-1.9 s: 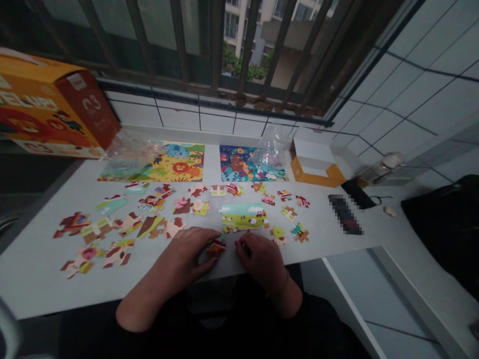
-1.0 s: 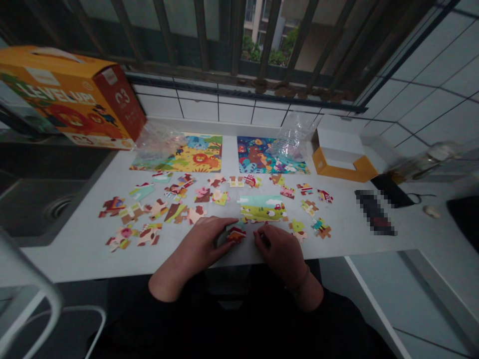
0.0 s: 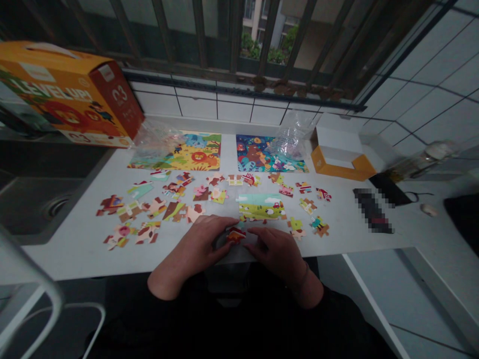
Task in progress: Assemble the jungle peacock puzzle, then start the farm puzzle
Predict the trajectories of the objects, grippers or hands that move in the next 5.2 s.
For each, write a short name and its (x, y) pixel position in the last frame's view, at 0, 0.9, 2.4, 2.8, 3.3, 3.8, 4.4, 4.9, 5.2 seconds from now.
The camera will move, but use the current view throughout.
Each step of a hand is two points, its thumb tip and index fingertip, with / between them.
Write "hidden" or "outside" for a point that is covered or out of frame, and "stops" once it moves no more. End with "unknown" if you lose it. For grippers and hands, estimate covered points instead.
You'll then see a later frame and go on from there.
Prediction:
left hand: (230, 242)/(237, 223) (234, 238)/(235, 223) (233, 233)/(233, 233) (234, 233)/(232, 234) (232, 233)/(226, 237) stops

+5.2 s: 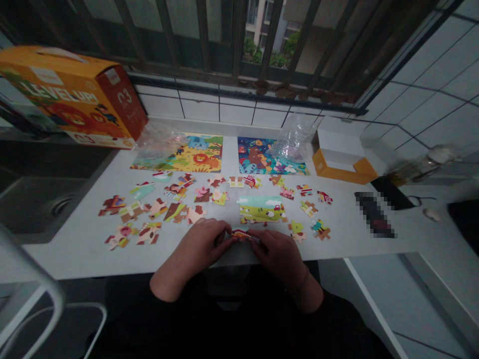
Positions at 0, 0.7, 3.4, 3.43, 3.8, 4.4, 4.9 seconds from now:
left hand: (235, 239)/(226, 242) (237, 239)/(225, 241) (235, 234)/(231, 237) (237, 234)/(231, 238) (239, 234)/(233, 241) (237, 233)/(237, 232) (238, 234)/(233, 236)
right hand: (250, 241)/(247, 234) (250, 243)/(248, 237) (246, 237)/(253, 240) stops

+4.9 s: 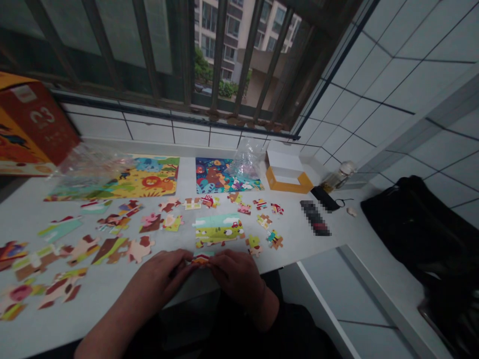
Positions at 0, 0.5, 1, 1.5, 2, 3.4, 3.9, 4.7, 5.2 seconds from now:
black smartphone: (315, 218) (315, 218) (312, 215) (303, 215) (301, 215) (320, 225) stops
right hand: (208, 267)/(210, 266) (261, 229)/(263, 221) (308, 221)/(323, 209) (296, 226)/(318, 215) (296, 226)/(316, 218) (206, 271)/(211, 249) (211, 265)/(212, 258) (208, 271)/(211, 265) (209, 268)/(214, 263)

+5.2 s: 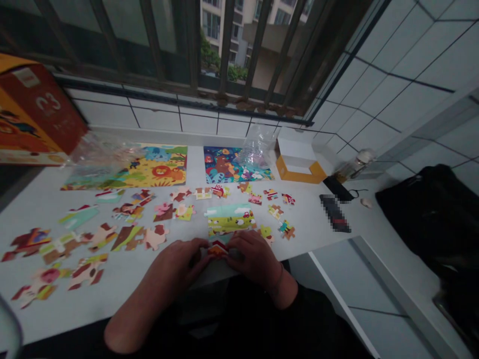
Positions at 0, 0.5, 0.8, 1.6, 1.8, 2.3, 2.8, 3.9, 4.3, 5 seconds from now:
left hand: (207, 254)/(206, 251) (208, 256)/(209, 235) (209, 257)/(209, 238) (211, 259)/(208, 241) (212, 263)/(207, 244) (214, 262)/(210, 242) (216, 263)/(208, 246) (211, 259)/(205, 257) (211, 261)/(204, 258) unknown

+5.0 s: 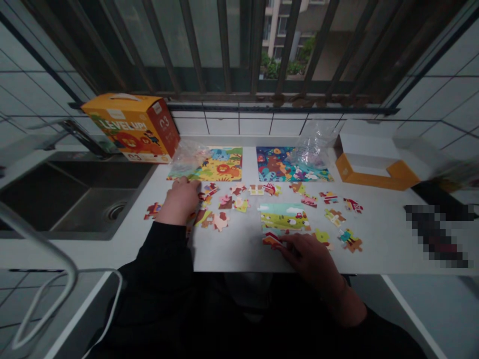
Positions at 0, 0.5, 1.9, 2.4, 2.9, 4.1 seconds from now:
mint sky puzzle piece with cloud: hidden hidden (179, 198) (242, 206) (252, 206) (255, 207)

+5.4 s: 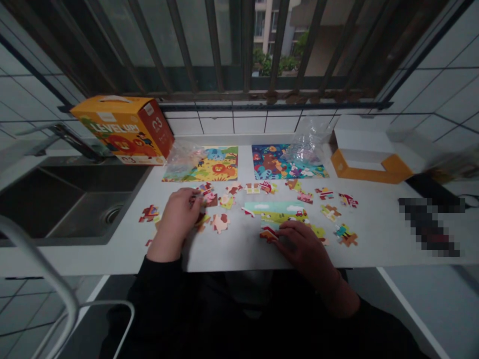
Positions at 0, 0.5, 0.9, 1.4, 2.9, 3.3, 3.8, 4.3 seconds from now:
red and orange barn roof puzzle piece: (269, 234) (271, 232) (241, 210) (242, 211) (237, 211) stops
mint sky puzzle piece with red roof edge: (190, 190) (190, 190) (190, 190) (190, 190) (180, 187) (184, 185) (223, 207) (224, 207)
left hand: (201, 198)/(203, 195) (272, 246)/(275, 229) (242, 213)/(242, 209) (240, 215)/(242, 213) (183, 193)/(175, 189) (187, 189)/(183, 186) (220, 208)/(217, 208) (219, 209)/(214, 212)

